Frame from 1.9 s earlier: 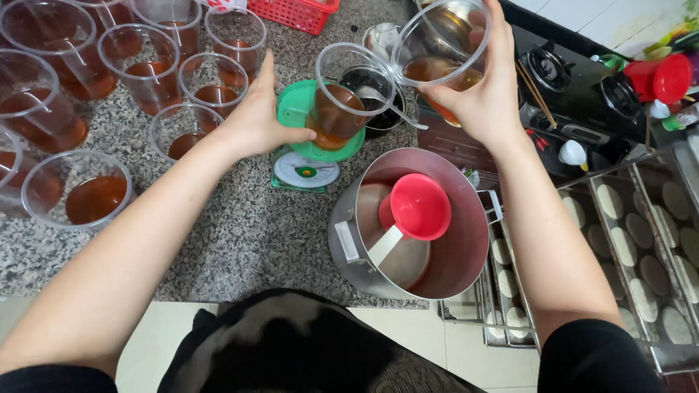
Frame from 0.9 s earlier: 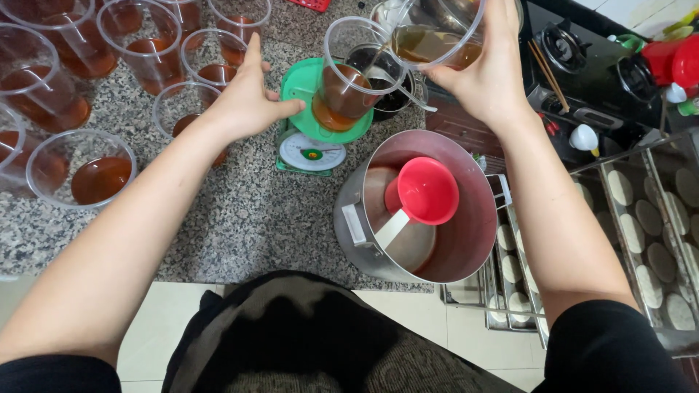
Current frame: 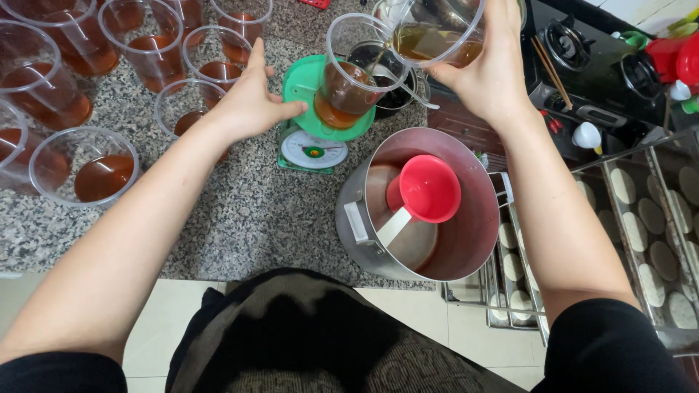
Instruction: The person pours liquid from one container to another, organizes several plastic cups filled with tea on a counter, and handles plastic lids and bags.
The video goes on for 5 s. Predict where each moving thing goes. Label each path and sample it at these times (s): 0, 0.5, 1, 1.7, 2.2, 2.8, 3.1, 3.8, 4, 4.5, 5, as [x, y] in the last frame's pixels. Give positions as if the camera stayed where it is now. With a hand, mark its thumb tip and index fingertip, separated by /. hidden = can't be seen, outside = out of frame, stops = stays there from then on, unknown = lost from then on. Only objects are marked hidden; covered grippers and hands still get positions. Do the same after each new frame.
large clear plastic cup of tea: [439, 29] [439, 30] [439, 31] [463, 86] [463, 117] [441, 104] [444, 107] [456, 124] [463, 127] [460, 122] [480, 144]
clear plastic cup of tea: [357, 71] [357, 71] [357, 71] [361, 78] [251, 85] [121, 94] [127, 106] [144, 97] stops
clear plastic cup of tea: [146, 43] [146, 43] [146, 43] [146, 43] [146, 43] [146, 43] [146, 43] [169, 41] [164, 17] outside [383, 59]
left hand: [303, 110]/[253, 36] [304, 112]/[254, 40] [304, 114]/[254, 42] [382, 104]/outside unknown
right hand: [429, 67]/outside [426, 68]/outside [427, 68]/outside [463, 95]/[541, 55] [462, 129]/[533, 89] [442, 117]/[505, 73] [447, 118]/[508, 80] [454, 137]/[520, 97] [457, 142]/[527, 99] [454, 144]/[509, 93] [472, 169]/[527, 113]

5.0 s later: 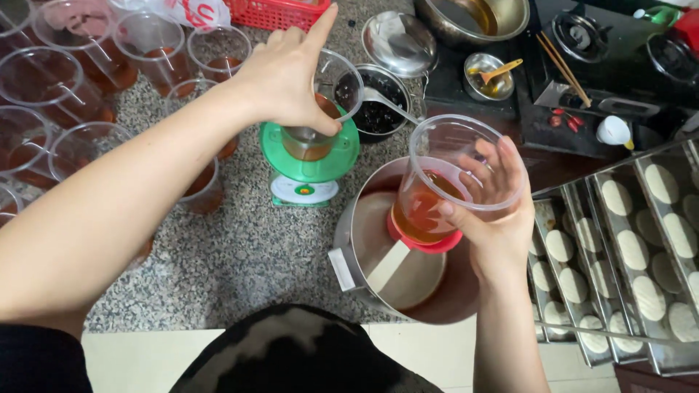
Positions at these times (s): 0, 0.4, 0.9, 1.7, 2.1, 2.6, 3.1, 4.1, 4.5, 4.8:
large clear plastic cup of tea: [450, 180] [446, 182] [445, 172] [426, 161] [406, 153] [408, 145] [416, 145] [441, 165] [499, 201] [510, 210]
clear plastic cup of tea: [319, 104] [323, 107] [321, 105] [200, 37] [99, 43] [126, 88] [128, 109] stops
clear plastic cup of tea: [153, 49] [153, 49] [153, 49] [153, 49] [153, 49] [153, 49] [167, 48] [253, 49] [328, 110] [326, 112]
left hand: [330, 131]/[326, 2] [339, 135]/[329, 15] [329, 133]/[313, 28] [241, 39]/outside [145, 54]/outside [163, 117]/[95, 39] [179, 74]/[133, 7] [269, 70]/outside [337, 136]/[318, 8] [336, 137]/[316, 26]
right hand: [441, 211]/[503, 140] [435, 211]/[497, 137] [432, 198]/[497, 128] [418, 186]/[475, 115] [396, 180]/[453, 110] [397, 170]/[457, 110] [406, 165]/[465, 117] [433, 191]/[501, 138] [489, 228]/[566, 177] [501, 234]/[574, 190]

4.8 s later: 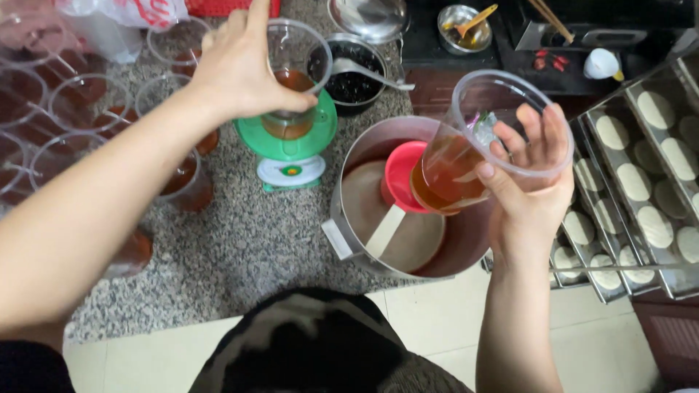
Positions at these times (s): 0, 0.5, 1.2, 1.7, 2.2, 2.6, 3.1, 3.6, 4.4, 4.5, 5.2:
large clear plastic cup of tea: [488, 144] [495, 148] [460, 101] outside outside outside [385, 23] [417, 40] [438, 59] [440, 58] [442, 67]
clear plastic cup of tea: [291, 76] [292, 72] [289, 77] [289, 77] [289, 77] [289, 77] [289, 77] [289, 78] outside outside [141, 47]
left hand: [306, 102]/outside [304, 100]/[273, 4] [298, 124]/[200, 5] [257, 229]/[210, 216] [247, 232]/[222, 232] [245, 241]/[218, 236] [239, 237]/[212, 236] [313, 98]/outside outside outside [171, 61]/outside
right hand: [481, 169]/[549, 112] [487, 169]/[552, 118] [442, 131]/[527, 52] [364, 38]/outside [350, 43]/outside [339, 39]/outside [369, 21]/outside [412, 58]/outside [433, 80]/[488, 3] [434, 81]/[490, 5] [436, 85]/[491, 22]

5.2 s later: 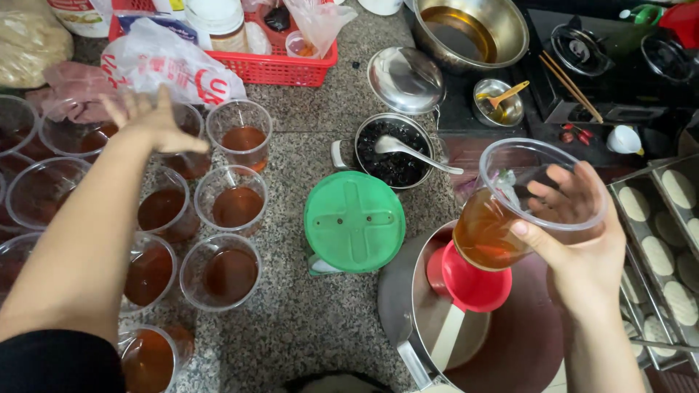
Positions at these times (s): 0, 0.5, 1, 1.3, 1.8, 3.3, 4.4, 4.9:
large clear plastic cup of tea: [522, 204] [521, 210] [533, 240] [541, 269] [542, 275] [457, 141] [453, 144] [487, 169]
clear plastic cup of tea: [180, 140] [161, 133] stops
clear plastic cup of tea: [240, 134] [246, 125] [367, 154] [386, 199] [380, 201] [362, 188] [362, 188] [364, 200]
left hand: [209, 150]/[156, 82] [263, 148]/[216, 61] [373, 163]/[352, 47] [390, 212]/[374, 82] [394, 226]/[361, 109] [335, 243]/[267, 139] [327, 241]/[264, 142] [386, 224]/[321, 110]
right hand: [519, 226]/[577, 164] [520, 235]/[578, 174] [532, 266]/[591, 201] [537, 298]/[597, 228] [541, 305]/[598, 231] [440, 169]/[493, 106] [440, 172]/[499, 98] [477, 184]/[539, 109]

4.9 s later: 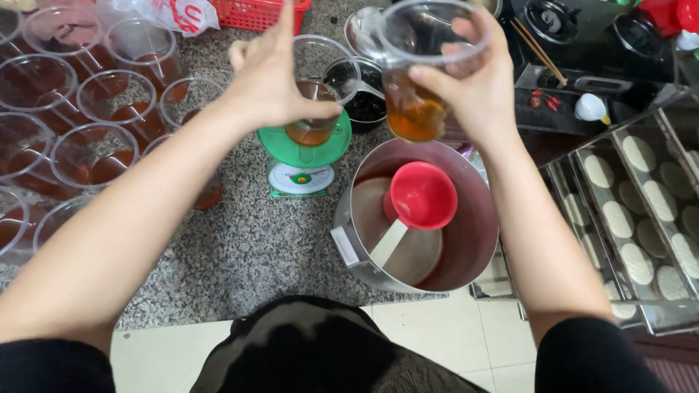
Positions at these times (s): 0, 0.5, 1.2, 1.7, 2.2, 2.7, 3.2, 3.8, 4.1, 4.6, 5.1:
large clear plastic cup of tea: [426, 68] [471, 135] [471, 161] [450, 152] [455, 155] [460, 153] [436, 82] [401, 28] [391, 43] [393, 50] [391, 50]
clear plastic cup of tea: [318, 90] [294, 18] [234, 51] [221, 53] stops
clear plastic cup of tea: [191, 105] [191, 105] [191, 105] [191, 105] [228, 84] [303, 70] [325, 91] stops
left hand: [336, 115]/outside [317, 23]/outside [253, 73]/[198, 7] [248, 122]/[193, 55] [240, 111]/[184, 14] [313, 103]/outside [336, 135]/[287, 15] [268, 223]/[226, 195] [268, 241]/[224, 197] stops
right hand: [416, 79]/[470, 10] [464, 155]/[521, 95] [465, 175]/[518, 134] [444, 170]/[493, 126] [447, 177]/[503, 128] [447, 173]/[511, 121] [414, 122]/[492, 30] [392, 78]/outside [388, 78]/outside [391, 81]/[412, 17] [389, 82]/[410, 18]

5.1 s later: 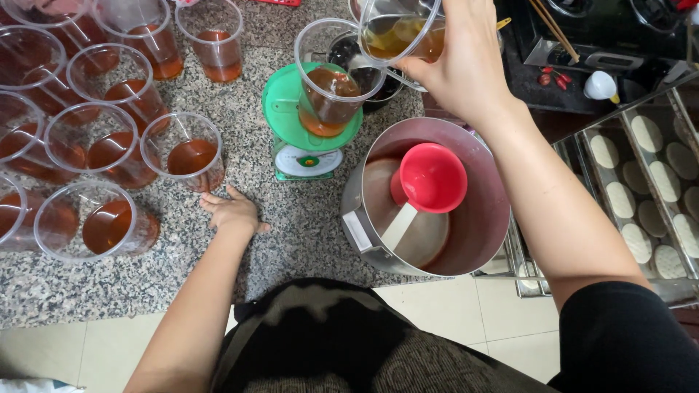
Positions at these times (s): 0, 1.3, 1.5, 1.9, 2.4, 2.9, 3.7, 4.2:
large clear plastic cup of tea: [404, 27] [452, 51] [467, 73] [457, 123] [469, 141] [457, 145] [439, 146] [456, 152]
clear plastic cup of tea: [333, 76] [333, 76] [333, 76] [333, 73] [201, 19] [200, 89] [194, 73] [194, 73]
clear plastic cup of tea: [185, 151] [185, 151] [185, 151] [185, 151] [185, 151] [185, 151] [201, 141] [306, 69]
left hand: [272, 228]/[225, 185] [301, 218]/[267, 223] [337, 109]/[300, 86] [351, 96]/outside [231, 42]/outside [227, 117]/[167, 41] [221, 175]/[171, 64] [321, 96]/outside
right hand: [401, 63]/outside [435, 52]/outside [462, 83]/[526, 19] [453, 142]/[515, 82] [466, 160]/[538, 106] [452, 164]/[497, 114] [435, 167]/[484, 108] [447, 180]/[505, 114]

